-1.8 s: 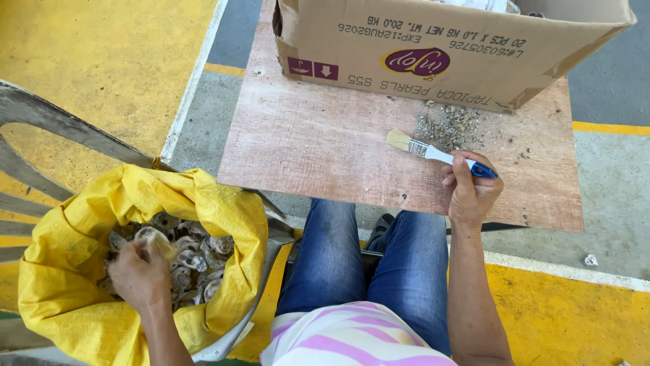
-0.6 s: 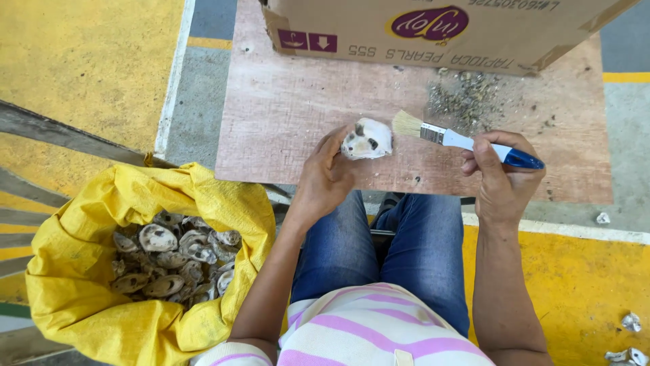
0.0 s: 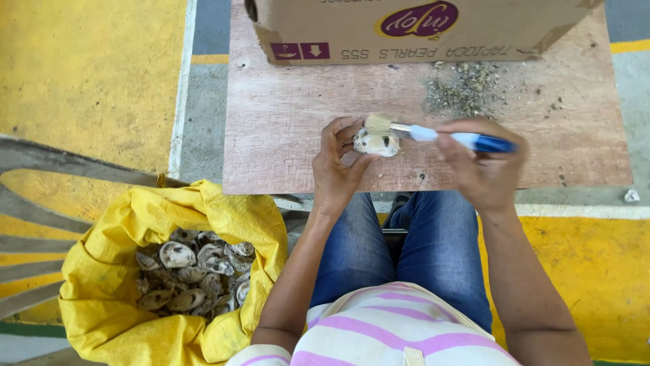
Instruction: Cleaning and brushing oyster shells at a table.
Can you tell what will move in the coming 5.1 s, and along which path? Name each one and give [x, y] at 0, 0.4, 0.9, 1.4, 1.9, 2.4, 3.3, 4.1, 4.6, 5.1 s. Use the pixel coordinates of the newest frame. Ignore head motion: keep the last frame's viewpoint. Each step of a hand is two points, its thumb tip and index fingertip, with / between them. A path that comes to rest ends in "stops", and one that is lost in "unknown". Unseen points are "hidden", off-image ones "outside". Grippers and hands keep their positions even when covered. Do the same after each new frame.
paintbrush with blue and white handle: [437, 134] [437, 128] [451, 112] [436, 119] [422, 122] [448, 110] [418, 117] [464, 111] [461, 123] [421, 108]
white oyster shell with dark spots: [377, 141] [374, 136] [375, 131] [375, 133] [372, 130] [373, 131] [370, 132] [377, 125] [378, 109] [377, 104]
left hand: [380, 154]/[350, 118] [372, 155]/[349, 130] [375, 152]/[351, 122] [378, 151]/[351, 120] [374, 149]/[348, 122] [376, 152]/[348, 123] [374, 151]/[346, 122] [375, 144]/[364, 131] [367, 110]/[357, 118] [365, 107]/[354, 118]
right hand: [443, 130]/[444, 130] [446, 124]/[447, 123] [454, 112]/[455, 112] [443, 115]/[443, 115] [433, 119]/[434, 124] [450, 103]/[448, 106] [426, 114]/[428, 116] [464, 105]/[462, 111] [461, 120]/[461, 122] [431, 101]/[431, 106]

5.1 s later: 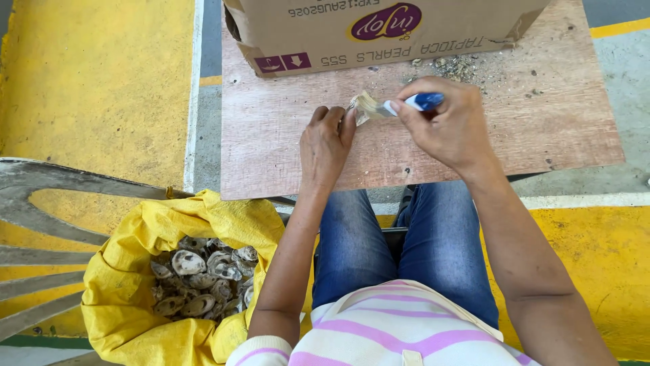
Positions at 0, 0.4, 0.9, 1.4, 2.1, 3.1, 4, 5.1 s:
paintbrush with blue and white handle: [396, 106] [408, 110] [415, 126] [401, 129] [393, 131] [464, 114] [428, 118] [449, 108]
white oyster shell with dark spots: [363, 108] [348, 114] [347, 114] [351, 106] [356, 94] [367, 112] [356, 114] [354, 114]
left hand: [351, 112]/[343, 123] [331, 104]/[336, 124] [329, 109]/[326, 104] [342, 90]/[331, 89] [354, 71]/[340, 57] [361, 113]/[361, 116] [357, 111]/[357, 118] [337, 101]/[341, 115]
right hand: [405, 99]/[405, 104] [406, 112]/[409, 112] [414, 132]/[414, 130] [401, 139]/[403, 131] [400, 138]/[401, 133] [462, 119]/[465, 111] [438, 115]/[440, 111] [463, 112]/[458, 106]

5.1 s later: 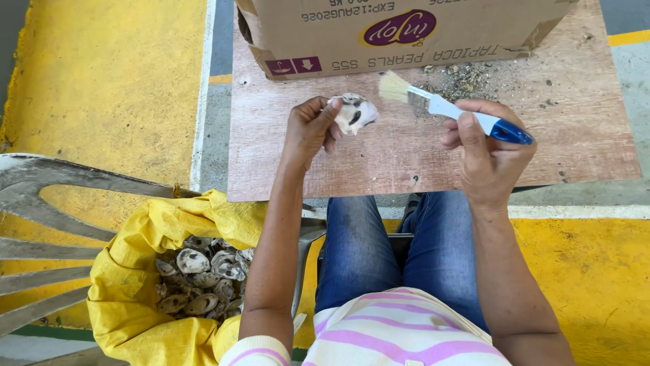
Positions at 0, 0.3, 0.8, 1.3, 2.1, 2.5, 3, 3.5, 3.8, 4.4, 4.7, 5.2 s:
paintbrush with blue and white handle: [451, 110] [445, 120] [426, 125] [414, 125] [464, 137] [464, 131] [457, 135] [451, 133] [457, 137] stops
white oyster shell with dark spots: [354, 114] [359, 118] [356, 119] [354, 105] outside hidden hidden hidden hidden hidden hidden hidden
small gray oyster shell: hidden hidden hidden hidden hidden hidden hidden hidden hidden hidden [178, 278] [335, 148]
left hand: [337, 100]/[342, 115] [351, 111]/[351, 122] [351, 111]/[351, 120] [340, 97]/[342, 115] outside unknown
right hand: [465, 114]/[460, 108] [441, 128]/[442, 122] [440, 135]/[439, 125] [418, 137]/[414, 128] [476, 141]/[475, 133] [476, 137]/[474, 129] [469, 141]/[468, 131] [464, 137]/[462, 130] [468, 141]/[467, 134] [465, 142]/[465, 135] stops

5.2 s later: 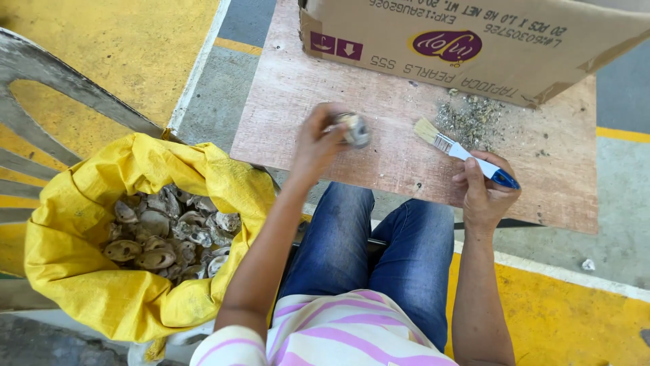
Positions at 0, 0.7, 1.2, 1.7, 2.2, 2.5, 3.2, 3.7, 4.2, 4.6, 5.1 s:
paintbrush with blue and white handle: [464, 154] [424, 126] [452, 108] [432, 126] [459, 109] [469, 111] [451, 110] [440, 112] [431, 136] [421, 139] [431, 119]
small gray oyster shell: [351, 129] [371, 125] [379, 120] [378, 120] [379, 117] [387, 113] stops
left hand: [343, 126]/[346, 111] [375, 135]/[365, 118] [374, 135]/[361, 120] [373, 134]/[360, 119] [374, 132]/[367, 111] [382, 118]/[377, 113] [379, 103]/[372, 110] [377, 99]/[368, 117] [379, 97]/[367, 116] [378, 98]/[368, 117] [379, 102]/[369, 112]
right hand: [468, 158]/[473, 152] [442, 123]/[441, 122] [453, 105]/[452, 105] [445, 121]/[442, 122] [465, 106]/[463, 108] [486, 113]/[485, 110] [460, 112]/[460, 109] [437, 121]/[438, 115] [426, 147]/[431, 139] [423, 147]/[430, 139] [445, 125]/[445, 120]

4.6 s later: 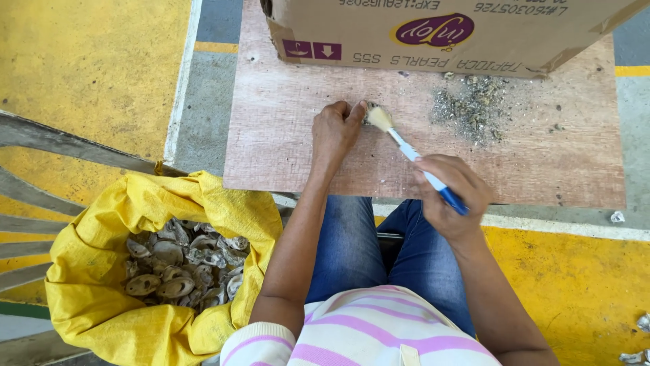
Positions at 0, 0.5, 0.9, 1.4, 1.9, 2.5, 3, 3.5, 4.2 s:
paintbrush with blue and white handle: [414, 159] [422, 130] [422, 120] [449, 89] [425, 102] [448, 108] [436, 110] [459, 98] [440, 121]
small gray oyster shell: [370, 113] [373, 116] [364, 121] [367, 114] [355, 120] [372, 131] [367, 122] [372, 128] [371, 135]
left hand: [363, 104]/[355, 126] [365, 111]/[356, 123] [375, 128]/[361, 127] [365, 123]/[356, 117] [365, 125]/[356, 119] [359, 133]/[353, 111] [350, 126]/[349, 106] [355, 131]/[365, 122] [364, 153]/[365, 142]
right hand: [418, 167]/[424, 160] [438, 135]/[438, 129] [437, 118]/[435, 113] [444, 94]/[446, 89] [435, 109]/[439, 105] [450, 105]/[457, 103] [444, 105]/[443, 106] [456, 96]/[454, 99] [455, 113]/[455, 112]

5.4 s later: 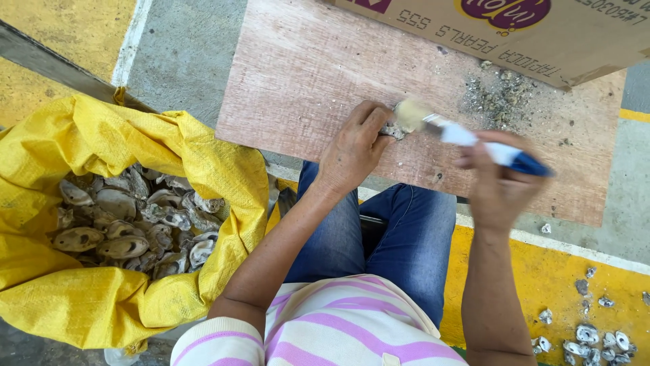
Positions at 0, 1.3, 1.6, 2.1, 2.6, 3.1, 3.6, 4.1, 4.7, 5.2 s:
paintbrush with blue and white handle: [469, 139] [491, 125] [474, 87] [481, 117] [505, 124] [478, 135] [531, 146] [501, 148] [506, 154] [503, 141]
small gray oyster shell: [396, 126] [401, 94] [390, 88] [394, 96] [390, 85] [384, 78] [395, 96] [402, 108] [433, 62] outside
left hand: [393, 140]/[391, 118] [402, 104]/[398, 65] [390, 102]/[379, 65] [393, 108]/[394, 74] [383, 82]/[376, 73] [376, 67]/[371, 66] [387, 86]/[385, 84] [394, 94]/[385, 99] [436, 49]/[427, 49] outside
right hand: [489, 136]/[489, 134] [520, 123]/[509, 117] [500, 86]/[490, 80] [507, 111]/[496, 108] [516, 126]/[501, 120] [494, 136]/[485, 130] [527, 149]/[523, 143] [518, 153]/[510, 144] [518, 157]/[518, 151] [517, 147]/[515, 140]

